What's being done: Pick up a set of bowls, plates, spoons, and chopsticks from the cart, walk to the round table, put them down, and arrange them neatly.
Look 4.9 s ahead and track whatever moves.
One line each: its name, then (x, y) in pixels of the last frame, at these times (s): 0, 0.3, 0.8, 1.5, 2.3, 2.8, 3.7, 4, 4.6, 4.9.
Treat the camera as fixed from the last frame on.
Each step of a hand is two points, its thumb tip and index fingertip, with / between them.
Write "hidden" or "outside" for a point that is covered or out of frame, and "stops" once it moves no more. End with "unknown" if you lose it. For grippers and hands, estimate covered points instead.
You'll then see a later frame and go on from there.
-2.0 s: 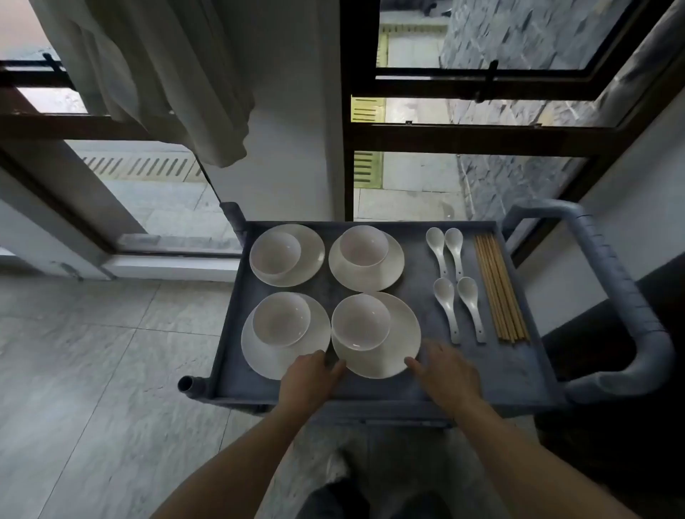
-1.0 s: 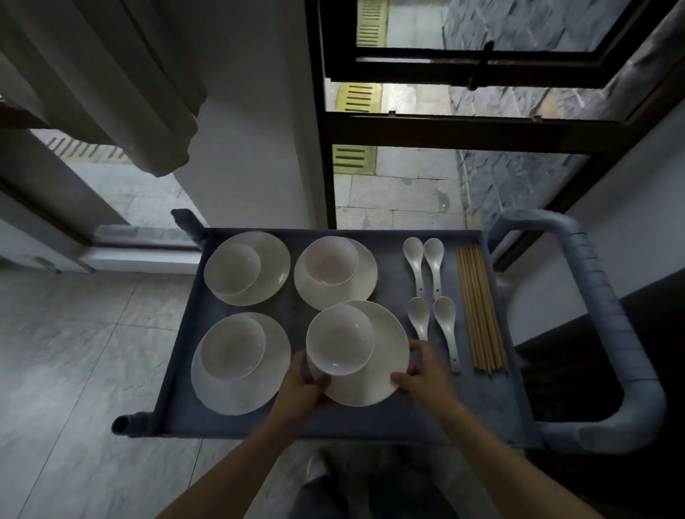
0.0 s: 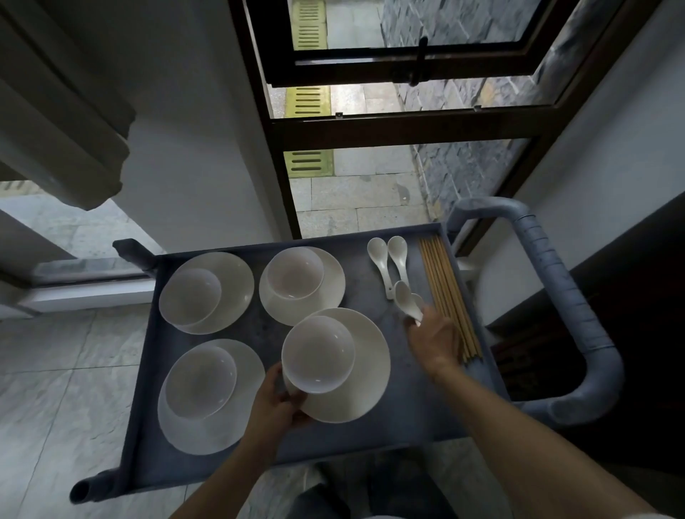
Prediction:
white plate: (337, 365) (341, 364) (337, 364) (334, 365) (321, 362) (279, 391) outside outside hidden hidden
white bowl: (318, 354) (321, 353) (318, 354) (315, 355) (302, 343) (252, 378) outside hidden hidden hidden
white ceramic spoon: (409, 304) (443, 304) (439, 307) (426, 302) (413, 297) (334, 323) outside outside hidden hidden
pair of wooden chopsticks: hidden hidden hidden (427, 283) (402, 260) (304, 281) outside hidden hidden hidden
left hand: (310, 392)/(297, 362) (312, 393)/(300, 362) (309, 394)/(298, 363) (306, 395)/(294, 367) (287, 388)/(280, 362) (242, 427)/(231, 404) outside outside unknown
right hand: (410, 315)/(415, 317) (445, 314)/(449, 323) (445, 321)/(451, 326) (439, 316)/(445, 320) (399, 313)/(395, 322) (324, 347)/(321, 346) outside outside unknown

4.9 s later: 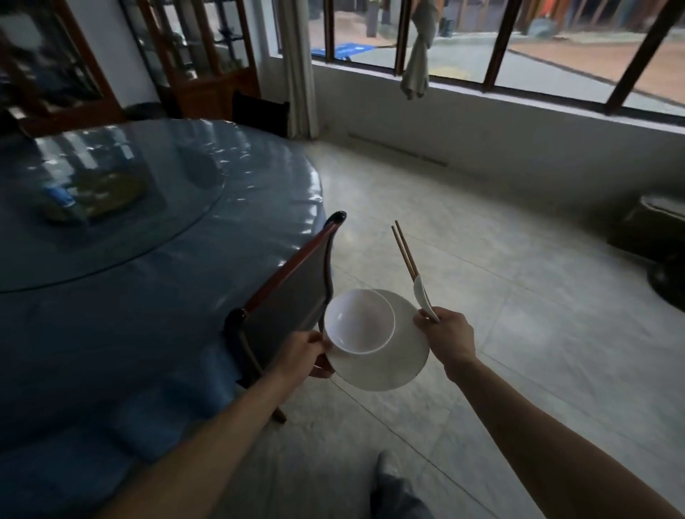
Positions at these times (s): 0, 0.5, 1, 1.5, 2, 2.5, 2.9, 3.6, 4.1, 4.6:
white plate: (378, 339) (350, 257) (294, 233) (244, 235) (232, 258) stops
white bowl: (360, 321) (331, 247) (275, 227) (229, 234) (219, 260) (216, 265) (212, 256) stops
white ceramic spoon: (425, 300) (373, 221) (310, 201) (255, 207) (233, 232) (227, 241) (234, 223) (219, 252) (215, 259) (222, 260)
pair of wooden chopsticks: (412, 266) (361, 195) (292, 178) (232, 185) (209, 212) (202, 221) (213, 196) (198, 213) (193, 218) (212, 200)
left hand: (326, 341)/(334, 344) (315, 273)/(323, 273) (259, 249)/(265, 255) (217, 256)/(217, 252) (212, 283)/(212, 281) (211, 283)/(215, 284) (201, 289)/(199, 290) (232, 248)/(232, 250) (225, 253)/(227, 259) (222, 261)/(223, 265)
right hand: (417, 311)/(413, 317) (376, 231)/(373, 236) (307, 206)/(305, 209) (256, 213)/(260, 216) (236, 235)/(240, 237) (230, 240)/(233, 242) (235, 218)/(246, 225) (229, 241)/(230, 247) (221, 244)/(227, 249) (236, 226)/(241, 232)

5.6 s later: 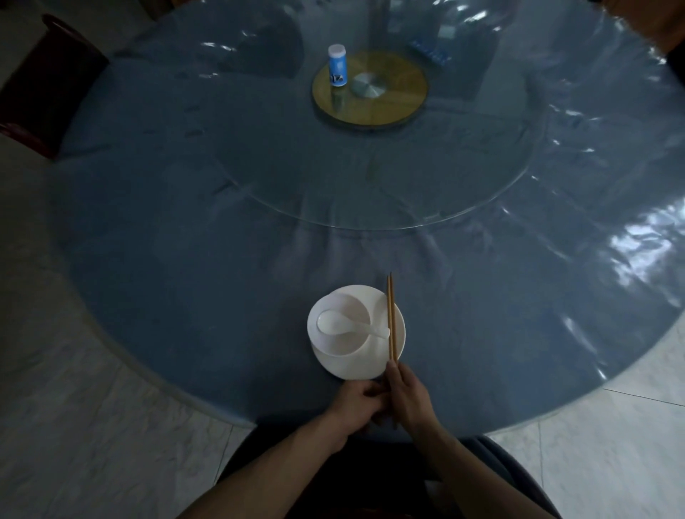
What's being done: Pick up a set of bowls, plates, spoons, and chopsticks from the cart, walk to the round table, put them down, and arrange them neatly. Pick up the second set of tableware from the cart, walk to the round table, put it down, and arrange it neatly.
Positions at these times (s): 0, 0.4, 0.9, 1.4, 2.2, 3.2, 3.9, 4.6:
pair of wooden chopsticks: (392, 332) (384, 345) (382, 347) (383, 342) (363, 401) hidden hidden hidden
left hand: (393, 395)/(396, 405) (384, 394)/(386, 400) (382, 393)/(378, 393) (375, 384)/(373, 392) outside/(153, 494) outside unknown
right hand: (388, 361)/(381, 378) (388, 379)/(382, 394) (382, 385)/(385, 381) (392, 378)/(396, 383) (198, 494)/(196, 463) outside unknown

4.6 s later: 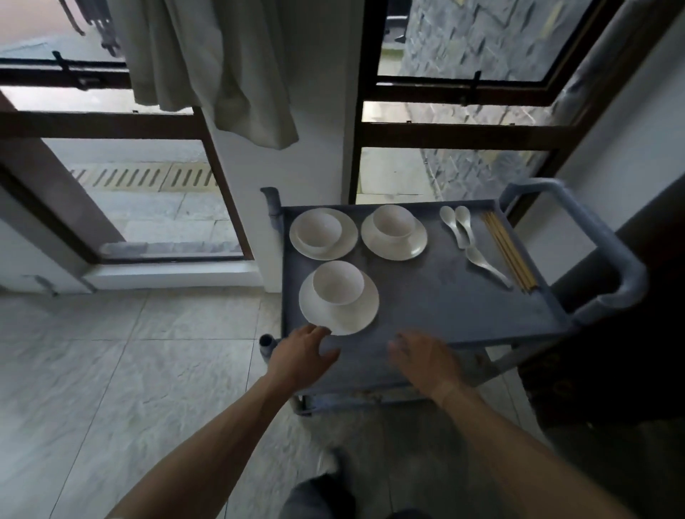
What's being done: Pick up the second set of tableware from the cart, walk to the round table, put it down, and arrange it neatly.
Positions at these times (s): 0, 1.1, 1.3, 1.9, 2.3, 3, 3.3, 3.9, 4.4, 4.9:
white plate: (338, 301) (347, 305) (359, 306) (405, 296) (431, 292) (435, 287) (433, 283) (423, 285) (417, 283) (415, 270)
white bowl: (338, 284) (341, 292) (355, 294) (400, 286) (424, 283) (426, 280) (425, 275) (416, 278) (411, 275) (408, 263)
white ceramic spoon: (486, 265) (486, 265) (486, 265) (486, 265) (479, 256) (483, 257) (499, 262) (489, 263) (497, 257) (461, 249)
pair of wooden chopsticks: hidden hidden hidden hidden hidden hidden hidden (490, 236) (506, 227) (454, 216)
left hand: (338, 344)/(329, 326) (314, 298)/(310, 290) (323, 299)/(319, 299) (374, 299)/(372, 284) (402, 297)/(398, 284) (409, 294)/(405, 281) (408, 290)/(404, 276) (398, 291)/(393, 277) (390, 287)/(386, 276) (390, 278)/(381, 267)
right hand: (391, 338)/(398, 339) (383, 310)/(373, 286) (396, 306)/(384, 281) (438, 287)/(427, 269) (476, 264)/(471, 262) (492, 259)/(498, 256) (508, 261)/(514, 259) (496, 264)/(509, 261) (501, 253)/(512, 254) (453, 246)/(454, 253)

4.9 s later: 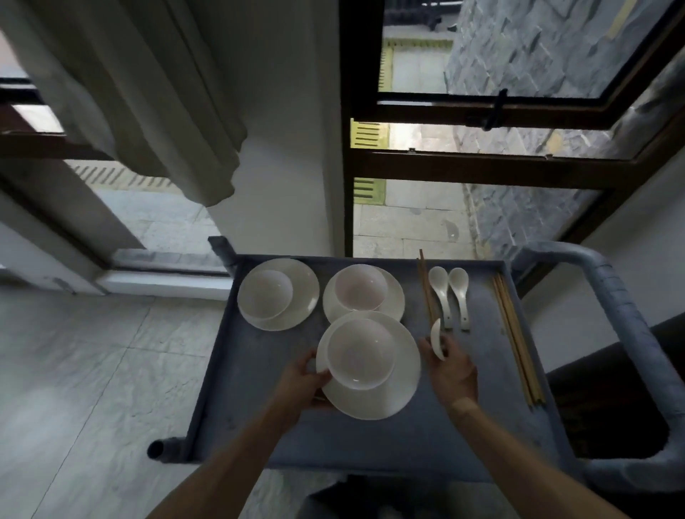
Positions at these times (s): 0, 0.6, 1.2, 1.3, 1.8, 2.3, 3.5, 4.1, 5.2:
white plate: (368, 365) (333, 414) outside outside outside hidden hidden hidden hidden
white bowl: (361, 353) (316, 410) outside outside outside hidden hidden hidden hidden
white ceramic spoon: (437, 339) (380, 357) outside outside outside outside hidden hidden hidden
pair of wooden chopsticks: (428, 297) (353, 321) (155, 508) outside outside hidden hidden hidden hidden
left hand: (333, 372)/(328, 354) (298, 450)/(286, 430) outside outside outside unknown
right hand: (421, 340)/(421, 348) (369, 375)/(368, 363) outside outside outside outside unknown

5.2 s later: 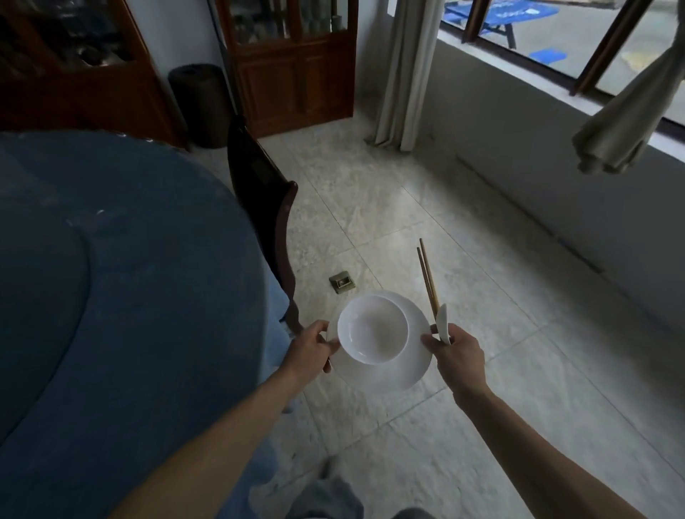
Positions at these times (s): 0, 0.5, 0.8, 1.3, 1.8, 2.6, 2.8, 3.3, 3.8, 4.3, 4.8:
white plate: (380, 341) (352, 237) (332, 188) (280, 161) (203, 174) (190, 227) (191, 227) (188, 218) stops
white bowl: (372, 330) (344, 225) (323, 176) (268, 153) (189, 170) (186, 228) (186, 229) (180, 215) stops
white ceramic spoon: (443, 324) (400, 212) (368, 156) (300, 125) (207, 138) (174, 205) (173, 206) (175, 186) (187, 179) (180, 180) (181, 182)
pair of wooden chopsticks: (430, 285) (385, 183) (349, 134) (278, 109) (182, 131) (148, 212) (147, 214) (147, 194) (159, 185) (144, 175) (146, 189)
left hand: (338, 337)/(339, 330) (315, 236)/(316, 231) (301, 197)/(302, 191) (255, 176)/(252, 177) (191, 197)/(186, 195) (194, 248)/(194, 257) (195, 248)/(194, 258) (206, 201)/(210, 203) (220, 181)/(220, 182) (211, 176)/(204, 181) (215, 179)/(203, 188)
right hand: (426, 334)/(427, 332) (386, 220)/(386, 218) (361, 169)/(361, 168) (295, 137)/(295, 136) (211, 147)/(211, 148) (179, 205)/(175, 208) (177, 206)/(176, 209) (179, 191)/(187, 196) (191, 188)/(199, 193) (182, 183)/(179, 190) (188, 186)/(185, 190)

